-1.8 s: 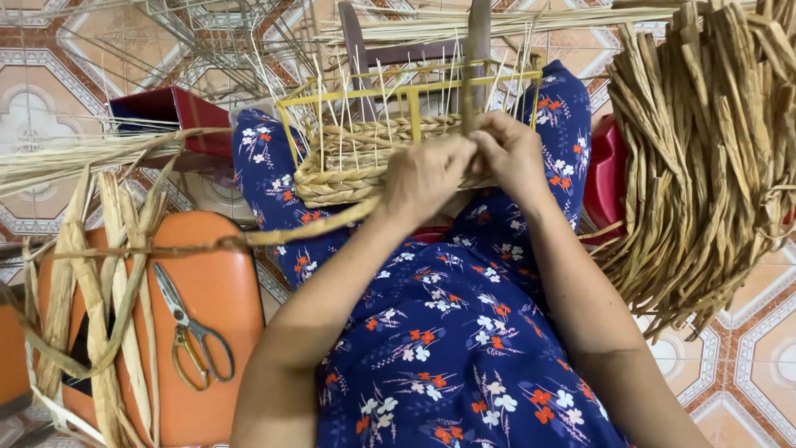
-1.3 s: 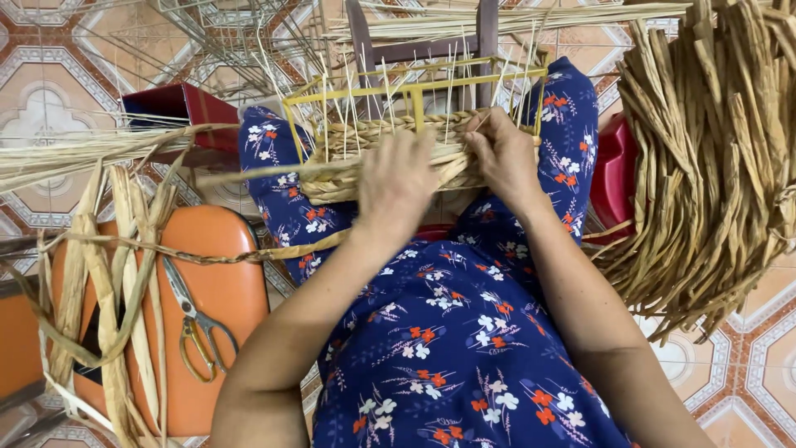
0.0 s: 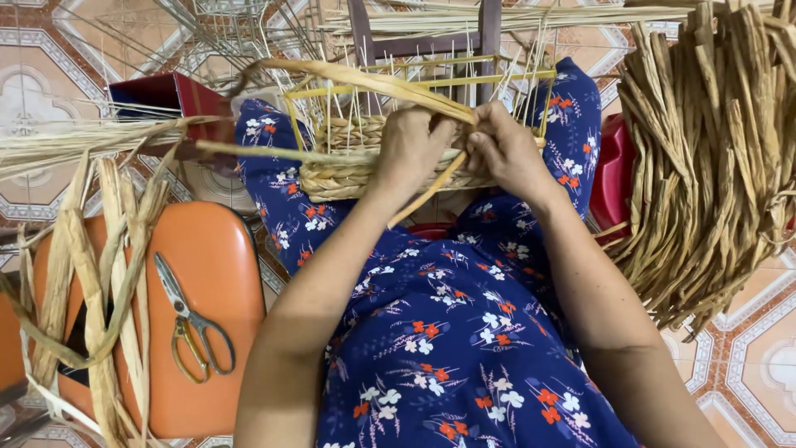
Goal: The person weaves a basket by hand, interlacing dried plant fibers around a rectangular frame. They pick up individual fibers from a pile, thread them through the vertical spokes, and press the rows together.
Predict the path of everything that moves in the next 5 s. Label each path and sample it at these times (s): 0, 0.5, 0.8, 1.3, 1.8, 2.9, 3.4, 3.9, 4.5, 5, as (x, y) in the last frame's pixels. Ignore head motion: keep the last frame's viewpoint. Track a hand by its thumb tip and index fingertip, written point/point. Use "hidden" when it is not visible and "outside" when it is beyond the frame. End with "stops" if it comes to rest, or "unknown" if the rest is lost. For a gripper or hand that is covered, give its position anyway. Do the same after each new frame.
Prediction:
woven basket with yellow rectangular frame: (420, 129) (423, 130) (423, 128) (422, 127) (423, 128) (417, 130) (422, 127) (420, 125) (436, 121) (441, 121)
greenish dried fiber strand: (298, 156) (286, 186) (296, 199) (285, 168) (411, 62) (476, 55) (465, 69) (449, 94) (340, 176) (316, 167)
tan fiber strand with dark brown tip: (342, 75) (311, 147) (402, 160) (299, 200) (296, 195) (300, 242) (300, 242) (306, 245) (368, 215) (330, 206)
left hand: (448, 122)/(448, 129) (425, 150)/(405, 100) (383, 160)/(368, 155) (415, 159)/(412, 144) (444, 163)/(424, 149) (404, 132)/(408, 124) (418, 144)/(407, 134) (401, 158)/(404, 144) (318, 190)/(317, 184) (419, 169)/(430, 136)
right hand: (473, 133)/(471, 126) (447, 145)/(446, 131) (454, 131)/(462, 126) (466, 132)/(463, 128) (440, 137)/(451, 126) (440, 147)/(434, 136) (481, 142)/(472, 135) (546, 133)/(538, 125) (563, 116)/(557, 109) (509, 123)/(498, 117)

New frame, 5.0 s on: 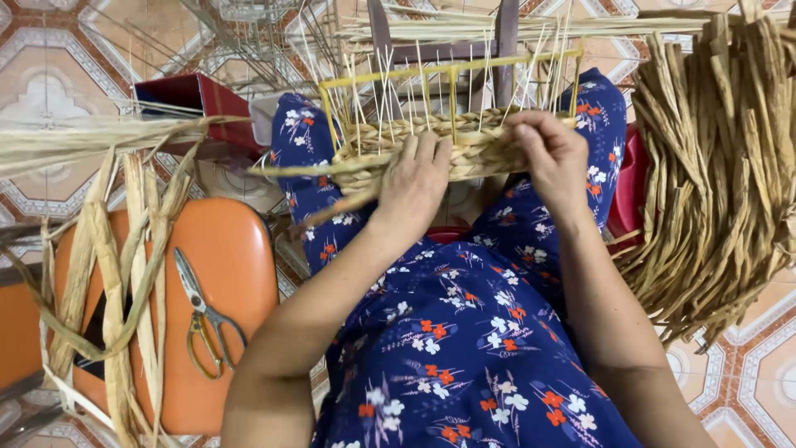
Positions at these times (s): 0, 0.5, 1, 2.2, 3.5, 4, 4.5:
greenish dried fiber strand: (330, 167) hidden hidden (308, 169) (386, 62) (293, 160) (302, 160)
tan fiber strand with dark brown tip: (342, 205) (289, 144) (394, 15) (317, 177) (309, 231) (395, 178) (301, 191)
left hand: (431, 171)/(442, 138) (419, 155)/(417, 138) (434, 105)/(428, 115) (416, 174)/(410, 153) (411, 140)/(415, 150) (371, 161)/(365, 153) (387, 167)/(380, 152)
right hand: (521, 127)/(510, 121) (432, 151)/(431, 140) (452, 131)/(447, 123) (442, 136)/(437, 128) (422, 136)/(419, 135) (417, 138)/(419, 134) (406, 155)/(401, 134)

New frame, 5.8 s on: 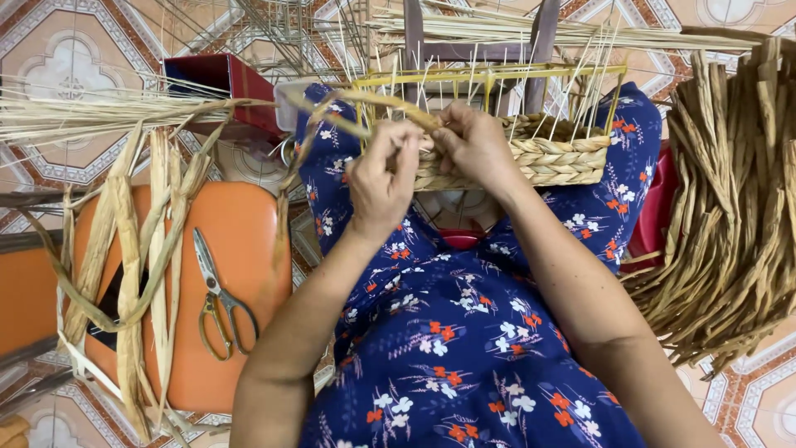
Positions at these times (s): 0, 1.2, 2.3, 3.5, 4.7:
greenish dried fiber strand: (336, 119) (375, 161) (337, 150) (307, 148) hidden
tan fiber strand with dark brown tip: (338, 96) (388, 161) (386, 173) (338, 91) hidden
left hand: (414, 137)/(419, 127) (368, 177)/(364, 163) (375, 161)/(355, 133) (373, 127)/(378, 127) (363, 191)/(364, 152)
right hand: (435, 132)/(434, 133) (419, 159)/(414, 137) (408, 148)/(401, 144) (397, 140)/(402, 137) (397, 112)/(399, 109)

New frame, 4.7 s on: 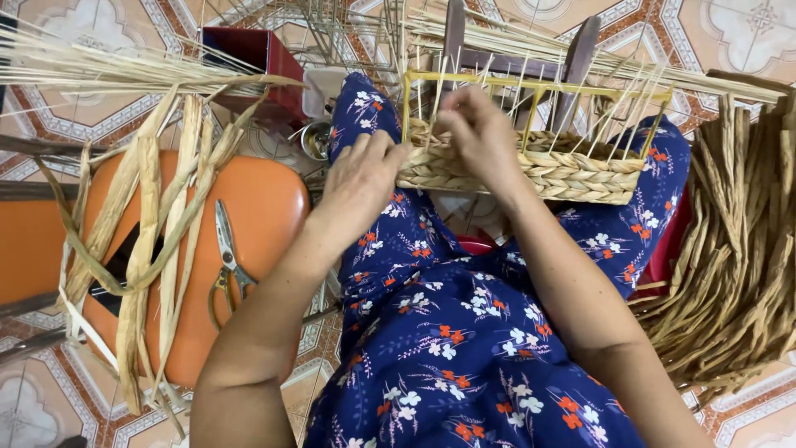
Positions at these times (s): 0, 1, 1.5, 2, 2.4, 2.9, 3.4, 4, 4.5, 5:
greenish dried fiber strand: hidden hidden (362, 149) (357, 134) (362, 127) hidden hidden (380, 134) stops
tan fiber strand with dark brown tip: hidden (400, 165) (390, 171) (363, 174) (342, 133) (384, 85) (423, 105) (414, 112) (443, 141) (504, 226)
left hand: (397, 187)/(405, 148) (399, 123)/(404, 110) (362, 154)/(371, 151) (394, 187)/(394, 172) (379, 143)/(376, 146) (400, 128)/(392, 119) (402, 157)/(410, 141) (397, 146)/(395, 139) (310, 148)/(328, 132) (354, 180)/(368, 171)
right hand: (442, 114)/(444, 111) (412, 139)/(414, 133) (420, 110)/(413, 104) (382, 131)/(398, 128) (375, 135)/(380, 130) (407, 143)/(399, 136) (431, 122)/(428, 113) (446, 139)/(447, 130) (470, 178)/(468, 176) (487, 220)/(487, 231)

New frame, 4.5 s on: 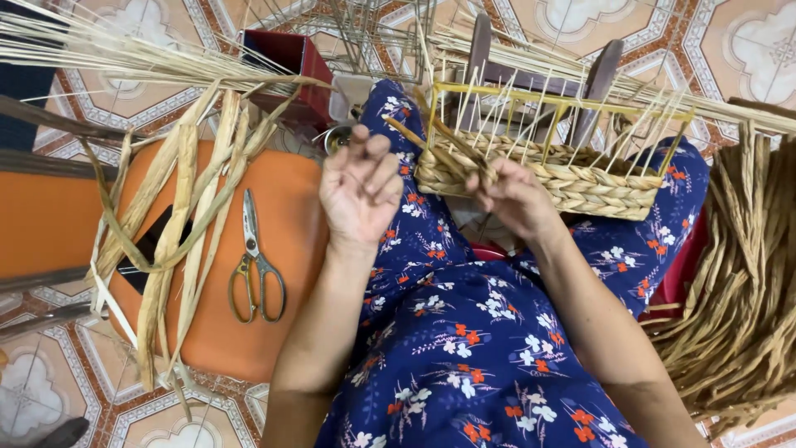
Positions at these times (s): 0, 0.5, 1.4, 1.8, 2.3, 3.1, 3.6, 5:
tan fiber strand with dark brown tip: (465, 149) (519, 237) (476, 279) (473, 273) (474, 269) (460, 260) (491, 281) (477, 263)
long pale dried fiber strand: hidden hidden hidden hidden hidden (759, 253) (617, 180) (617, 212)
left hand: (339, 147)/(357, 132) (381, 178)/(396, 170) (439, 153)/(443, 143) (446, 144)/(449, 140) (453, 138)/(462, 134) (441, 146)/(443, 139) (473, 169)/(475, 138) (446, 163)/(440, 155)
right hand: (490, 187)/(488, 185) (503, 230)/(503, 240) (466, 146)/(462, 133) (457, 162)/(463, 149) (489, 167)/(496, 162) (755, 248)/(764, 251) (665, 220)/(667, 214) (455, 154)/(460, 140)

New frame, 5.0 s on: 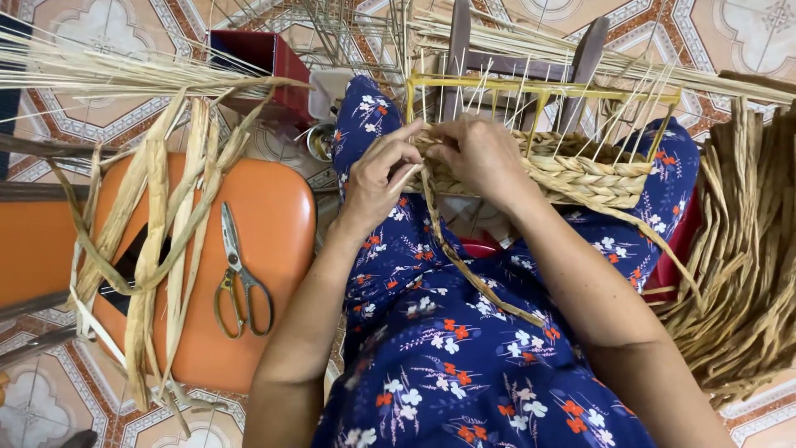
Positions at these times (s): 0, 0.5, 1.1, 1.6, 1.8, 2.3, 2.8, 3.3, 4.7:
tan fiber strand with dark brown tip: (458, 264) (460, 259) (459, 127) (495, 145) (495, 159) (476, 160) hidden hidden (558, 189)
long pale dried fiber strand: (597, 204) (588, 198) (604, 223) (536, 222) (538, 224) (629, 280) (620, 109) (540, 114) (689, 122)
left hand: (421, 162)/(413, 155) (432, 133)/(427, 121) (434, 141)/(442, 138) (458, 153)/(472, 138) (451, 130)/(456, 140) (443, 132)/(440, 106) (469, 147)/(459, 143) (455, 140)/(460, 131) (471, 132)/(479, 139)
right hand: (431, 151)/(435, 136) (454, 213)/(430, 201) (474, 137)/(466, 118) (514, 154)/(525, 134) (521, 173)/(534, 163) (480, 193)/(493, 164) (490, 160)/(498, 152) (512, 130)/(501, 128) (641, 223)/(637, 224)

